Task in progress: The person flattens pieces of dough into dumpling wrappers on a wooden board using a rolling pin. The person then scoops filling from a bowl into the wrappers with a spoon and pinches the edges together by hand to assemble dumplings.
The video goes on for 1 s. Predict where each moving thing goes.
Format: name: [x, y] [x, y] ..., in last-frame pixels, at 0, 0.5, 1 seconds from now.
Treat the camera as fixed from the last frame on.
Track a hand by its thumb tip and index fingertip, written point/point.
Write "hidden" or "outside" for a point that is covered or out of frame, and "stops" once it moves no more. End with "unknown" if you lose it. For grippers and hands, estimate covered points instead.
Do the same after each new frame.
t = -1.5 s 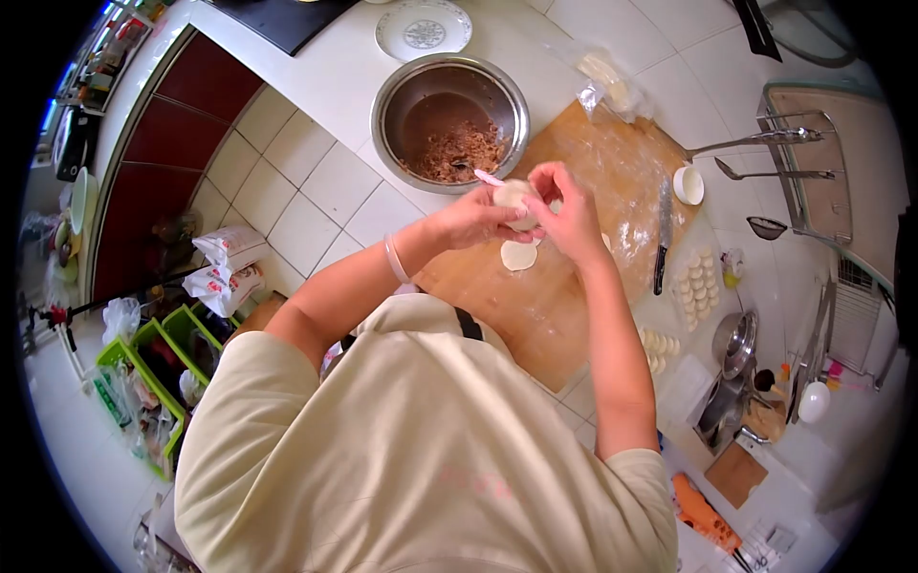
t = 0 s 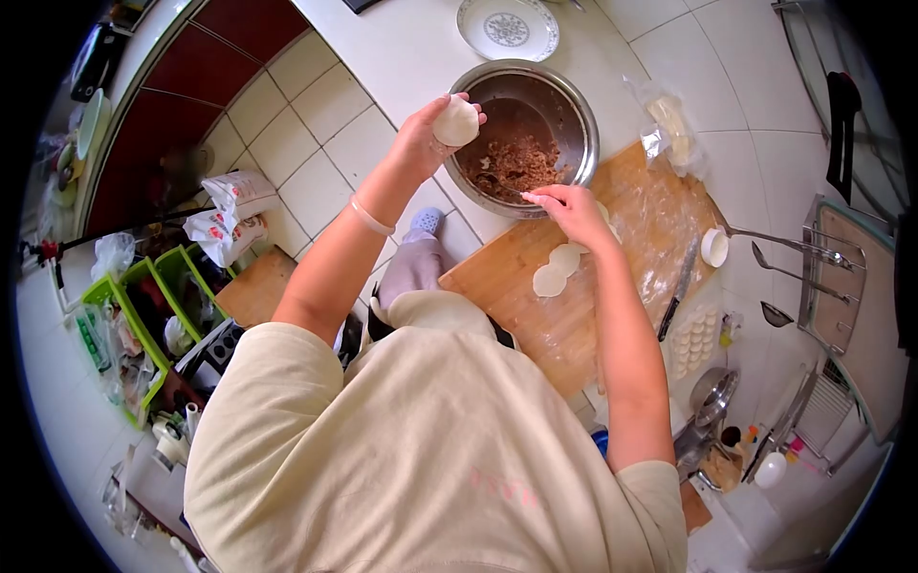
round dumpling wrapper: [456, 123] [446, 121] [424, 117]
metal spoon with pink handle: [515, 191] [503, 180] [499, 160]
left hand: [446, 95]/[465, 97] [429, 90]/[456, 94] [403, 91]/[430, 90]
right hand: [539, 195]/[533, 192] [527, 188]/[517, 191] [529, 178]/[515, 178]

